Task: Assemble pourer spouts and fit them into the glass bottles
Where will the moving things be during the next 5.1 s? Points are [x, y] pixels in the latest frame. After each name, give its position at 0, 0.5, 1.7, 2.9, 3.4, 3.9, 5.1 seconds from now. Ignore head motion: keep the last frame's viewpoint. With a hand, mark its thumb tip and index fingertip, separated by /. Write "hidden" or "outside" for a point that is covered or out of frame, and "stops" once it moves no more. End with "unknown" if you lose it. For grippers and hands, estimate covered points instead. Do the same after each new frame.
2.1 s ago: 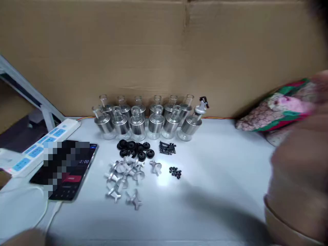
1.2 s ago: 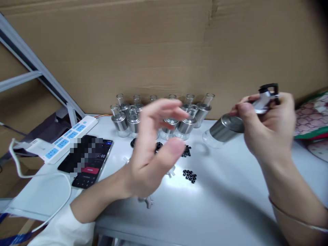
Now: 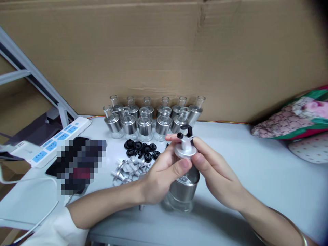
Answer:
glass bottle with steel sleeve: [184, 186] [178, 196] [180, 188] hidden [197, 123] stops
silver pourer spout: [186, 148] [186, 148] [195, 130] hidden [214, 119] [180, 137] [181, 158]
black spout flip lever: [188, 129] [191, 130] [194, 120] hidden [218, 116] [183, 126] [188, 148]
black rubber stopper: hidden hidden [199, 138] hidden hidden hidden [173, 162]
left hand: [194, 157]/[202, 148] [192, 148]/[189, 163] [188, 156]/[193, 159] [180, 145]/[175, 126] [183, 140]/[180, 130] [184, 150]/[170, 143] [194, 165]/[171, 158]
right hand: [190, 154]/[170, 141] [186, 152]/[172, 144] [205, 121]/[188, 138] unknown

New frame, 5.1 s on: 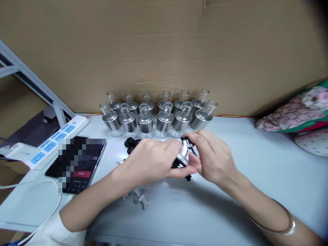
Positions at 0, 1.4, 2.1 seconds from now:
silver pourer spout: [183, 154] [160, 147] [169, 158]
black spout flip lever: [190, 144] [184, 152] hidden
black rubber stopper: [176, 163] [154, 146] hidden
left hand: [201, 167]/[174, 157] [156, 150]/[162, 147] [175, 158]/[167, 159]
right hand: [187, 149]/[176, 137] [170, 149]/[171, 152] [173, 148]/[182, 159]

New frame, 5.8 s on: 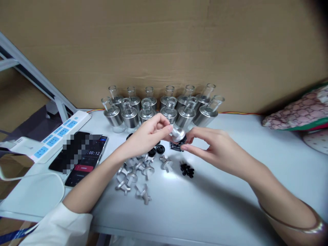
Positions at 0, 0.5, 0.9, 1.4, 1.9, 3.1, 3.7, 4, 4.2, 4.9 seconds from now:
silver pourer spout: [177, 134] [181, 135] [186, 136] [189, 143] [188, 146] [177, 148] [117, 102] [124, 123] [139, 148] [154, 171]
black rubber stopper: [181, 140] [188, 136] [191, 140] [197, 145] [197, 148] [187, 154] [151, 147] [147, 147] [150, 150] hidden
silver pourer spout: [166, 163] [166, 163] [166, 163] [166, 163] [166, 163] [166, 163] [166, 163] [166, 163] [166, 163] [165, 170]
left hand: [177, 126]/[169, 129] [177, 130]/[173, 135] [186, 151]/[174, 138] [188, 155]/[176, 140] [188, 152]/[167, 143] [170, 132]/[149, 151] [112, 104]/[113, 106] [117, 122]/[120, 121] [134, 146]/[136, 148] [150, 166]/[159, 165]
right hand: [182, 145]/[188, 148] [185, 136]/[185, 142] [188, 127]/[191, 147] [195, 140]/[197, 153] [186, 148]/[200, 161] [187, 162]/[186, 157] [156, 147]/[151, 144] [151, 145]/[145, 147] [154, 145]/[147, 142] [164, 193]/[158, 164]

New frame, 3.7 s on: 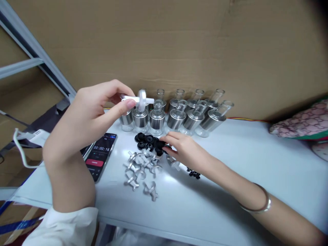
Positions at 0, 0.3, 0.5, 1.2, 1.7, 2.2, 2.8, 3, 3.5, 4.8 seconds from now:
glass bottle with steel sleeve: [213, 120] [213, 120] [213, 120] [213, 120] [213, 120] [213, 120] [216, 120] [219, 119] [238, 125] [238, 125]
silver pourer spout: [141, 100] [143, 119] [151, 145] [163, 169] [158, 178] stops
silver pourer spout: [176, 165] [176, 165] [176, 165] [173, 169] [169, 169] [166, 169] stops
glass bottle with steel sleeve: [127, 120] [127, 120] [127, 120] [127, 120] [127, 120] [127, 120] [131, 114] [133, 113] [139, 111] [139, 111]
glass bottle with steel sleeve: [141, 120] [141, 120] [141, 120] [141, 120] [141, 120] [141, 120] [141, 120] [149, 115] [161, 111] [161, 111]
left hand: [138, 101]/[136, 104] [138, 118]/[140, 118] [148, 143]/[149, 145] [160, 164]/[168, 164] [132, 112]/[128, 116] [131, 116]/[117, 88] [141, 118]/[133, 95] [143, 117]/[135, 95] [139, 101]/[116, 74] [198, 109]/[193, 97]
right hand: [165, 146]/[160, 143] [160, 144]/[154, 145] [163, 144]/[156, 141] [172, 191]/[166, 163] [158, 190]/[157, 164] [208, 120]/[240, 93] [203, 125]/[214, 111] [205, 123]/[218, 112] [210, 119]/[229, 98] [214, 103]/[212, 96]

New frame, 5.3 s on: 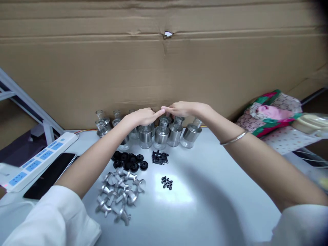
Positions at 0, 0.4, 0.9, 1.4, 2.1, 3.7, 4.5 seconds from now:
glass bottle with steel sleeve: [118, 133] [118, 133] [118, 133] [118, 133] [118, 133] [129, 138] [129, 137]
glass bottle with steel sleeve: hidden hidden hidden [133, 127] [149, 119] [146, 121] [146, 121]
left hand: [166, 108]/[155, 120] [179, 102]/[166, 117] [178, 102]/[166, 112] [134, 112]/[137, 112] [148, 115]/[154, 113] [126, 124]/[134, 126] [101, 125]/[102, 117]
right hand: [159, 108]/[168, 118] [172, 104]/[181, 118] [173, 106]/[177, 115] [169, 120]/[168, 117] [166, 122]/[166, 125] [149, 132]/[152, 136] [234, 107]/[216, 104]

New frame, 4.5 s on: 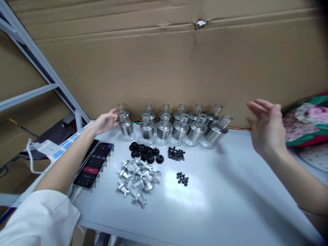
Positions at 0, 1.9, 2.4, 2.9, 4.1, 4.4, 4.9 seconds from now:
silver pourer spout: [156, 176] [156, 176] [157, 176] [170, 177] [175, 178] stops
glass bottle with steel sleeve: [126, 128] [134, 128] stops
glass bottle with steel sleeve: [124, 115] [134, 115] stops
left hand: [123, 116]/[123, 109] [142, 138]/[126, 116] [183, 237]/[189, 245] [179, 214]/[180, 205] [172, 177]/[170, 179] [173, 178]/[174, 180] [181, 186]/[181, 176]

